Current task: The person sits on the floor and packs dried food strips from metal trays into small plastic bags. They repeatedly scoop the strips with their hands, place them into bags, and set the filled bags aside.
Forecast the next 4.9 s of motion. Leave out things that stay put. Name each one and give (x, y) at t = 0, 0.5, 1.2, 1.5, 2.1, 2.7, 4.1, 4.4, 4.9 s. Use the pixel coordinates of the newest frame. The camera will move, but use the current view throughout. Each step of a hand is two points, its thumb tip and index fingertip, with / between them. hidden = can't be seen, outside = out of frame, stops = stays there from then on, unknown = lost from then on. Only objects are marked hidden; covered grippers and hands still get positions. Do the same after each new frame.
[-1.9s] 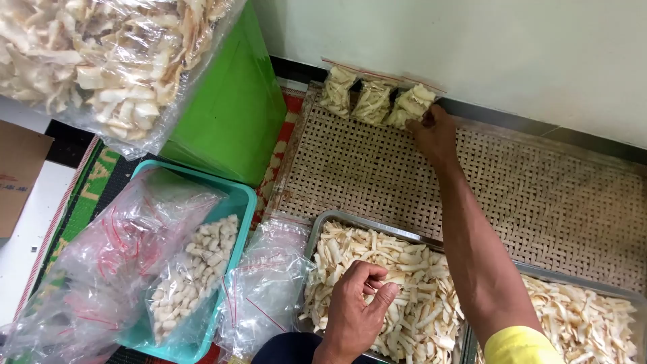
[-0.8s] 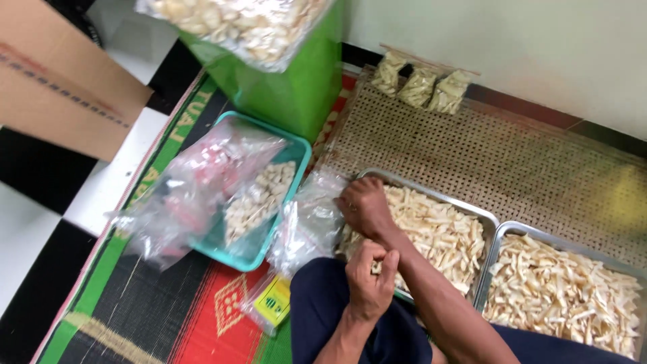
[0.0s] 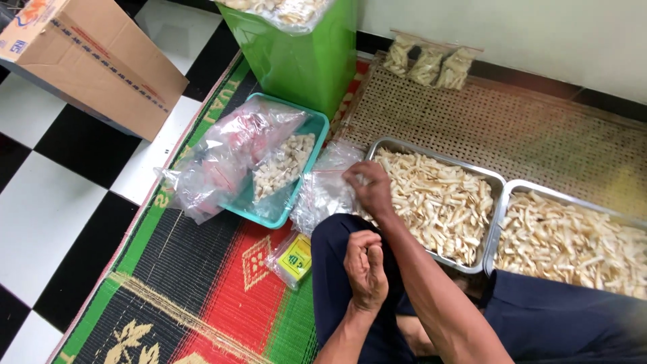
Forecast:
small clear zip bag with red seal: (330, 188) (434, 219) (471, 217) (487, 213) (483, 208) (484, 213) (482, 206) (475, 218) (455, 207)
left hand: (373, 249)/(379, 241) (423, 212)/(394, 196) (451, 215)/(447, 217) (458, 204)/(454, 209) (497, 222)/(479, 217) (474, 216)/(470, 228) (496, 234)/(497, 185) (491, 238)/(487, 201) (480, 224)/(464, 188)
right hand: (343, 174)/(346, 173) (458, 202)/(449, 198) (496, 222)/(494, 216) (522, 207)/(518, 212) (491, 218)/(498, 231) (469, 225)/(470, 223) (493, 205)/(501, 202) (491, 205)/(490, 208) (496, 196)/(499, 194)

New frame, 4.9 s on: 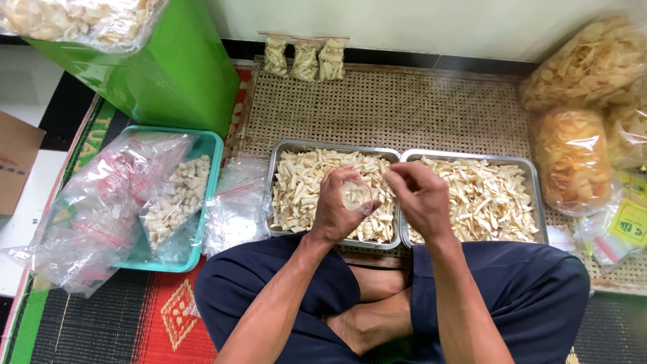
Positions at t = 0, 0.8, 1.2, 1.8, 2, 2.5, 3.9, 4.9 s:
left hand: (381, 205)/(357, 175) (374, 201)/(348, 169) (377, 209)/(356, 175) (379, 207)/(359, 175) (374, 208)/(354, 177) (371, 207)/(347, 178) (365, 206)/(352, 176) (365, 206)/(352, 180)
right hand: (386, 175)/(389, 172) (384, 216)/(382, 211) (397, 190)/(399, 183) (389, 185)/(389, 187) (372, 224)/(377, 212) (367, 221)/(370, 215) (361, 194)/(364, 187) (359, 203)/(367, 208)

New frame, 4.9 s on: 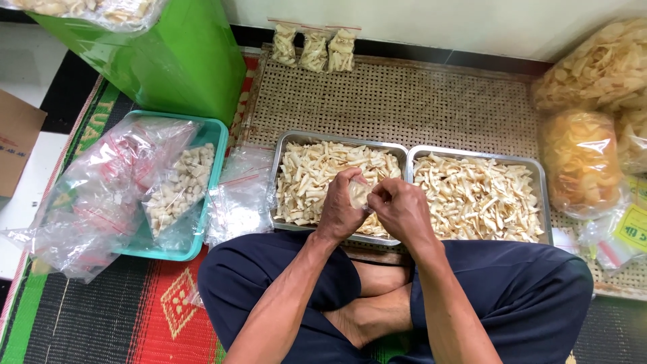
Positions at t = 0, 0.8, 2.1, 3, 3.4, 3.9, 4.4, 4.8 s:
small clear zip bag with red seal: (359, 193) (348, 183) (355, 187) (345, 180) (347, 180) (356, 185) stops
left hand: (372, 200)/(360, 173) (372, 191)/(346, 171) (373, 200)/(356, 170) (372, 184)/(346, 164) (372, 185)/(346, 164) (379, 198)/(353, 169) (373, 197)/(355, 169) (370, 196)/(354, 169)
right hand: (367, 197)/(374, 202) (367, 217)/(373, 213) (367, 185)/(369, 183) (370, 225)/(376, 202) (375, 211)/(375, 206) (401, 167)/(407, 162) (361, 181)/(365, 175) (361, 187)/(358, 177)

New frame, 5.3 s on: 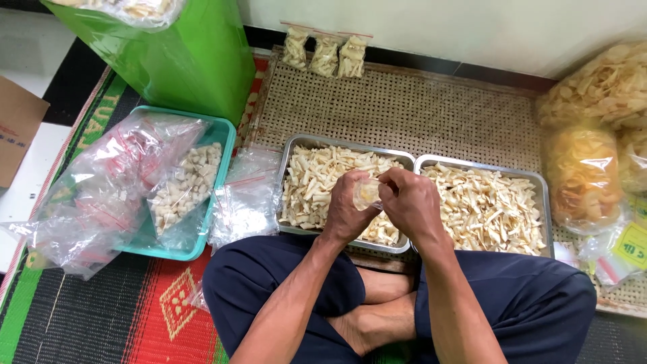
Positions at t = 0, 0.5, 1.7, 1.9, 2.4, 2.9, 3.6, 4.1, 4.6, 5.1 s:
small clear zip bag with red seal: (366, 194) (355, 183) (366, 191) (367, 191) (364, 190) (366, 190) (368, 212) (373, 175) (370, 171) (366, 180)
left hand: (383, 204)/(367, 175) (375, 188)/(354, 168) (384, 199)/(364, 178) (382, 200)/(366, 176) (381, 201)/(366, 176) (383, 199)/(367, 175) (374, 206)/(385, 183) (381, 193)/(374, 185) (378, 190)/(376, 180) (396, 209)/(358, 155)
right hand: (382, 186)/(381, 184) (375, 224)/(381, 197) (408, 179)/(415, 172) (388, 184)/(394, 174) (376, 180)/(382, 177) (376, 178)/(384, 176) (375, 191)/(373, 168) (386, 185)/(390, 176) (374, 185)/(385, 185) (360, 191)/(371, 194)

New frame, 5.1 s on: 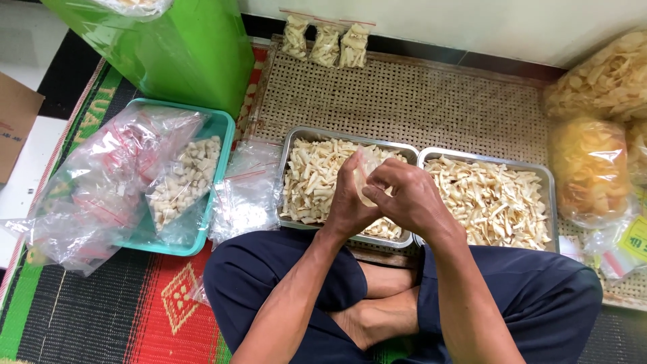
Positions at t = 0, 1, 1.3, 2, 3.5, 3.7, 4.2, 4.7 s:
small clear zip bag with red seal: (368, 176) (345, 171) (356, 176) (363, 179) (368, 179) (367, 180) (367, 185) (361, 185)
left hand: (399, 205)/(360, 151) (368, 177)/(338, 151) (377, 184)/(352, 155) (382, 186)/(359, 159) (387, 186)/(364, 158) (383, 189)/(361, 160) (383, 195)/(363, 165) (378, 194)/(356, 164)
right hand: (362, 188)/(374, 191) (377, 216)/(379, 211) (401, 194)/(407, 193) (369, 171)/(375, 171) (378, 224)/(376, 222) (382, 221)/(378, 216) (384, 172)/(390, 163) (384, 213)/(387, 203)

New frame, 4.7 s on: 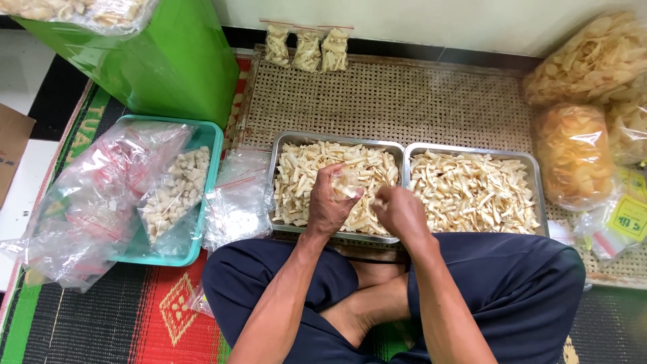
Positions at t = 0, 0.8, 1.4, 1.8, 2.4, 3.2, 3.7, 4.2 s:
small clear zip bag with red seal: (347, 184) (344, 187) (349, 188) (344, 187) (345, 162) (349, 169) (354, 168) (326, 181)
left hand: (364, 191)/(341, 164) (363, 194)/(342, 170) (364, 195)/(345, 170) (359, 196)/(344, 170) (354, 184)/(328, 156) (338, 179)/(335, 170) (370, 204)/(331, 157) (353, 188)/(324, 166)
right hand: (373, 210)/(375, 200) (367, 220)/(368, 215) (360, 185)/(360, 177) (353, 181)/(350, 174) (365, 161)/(363, 163) (357, 171)/(363, 171) (357, 171)/(364, 175) (363, 192)/(368, 187)

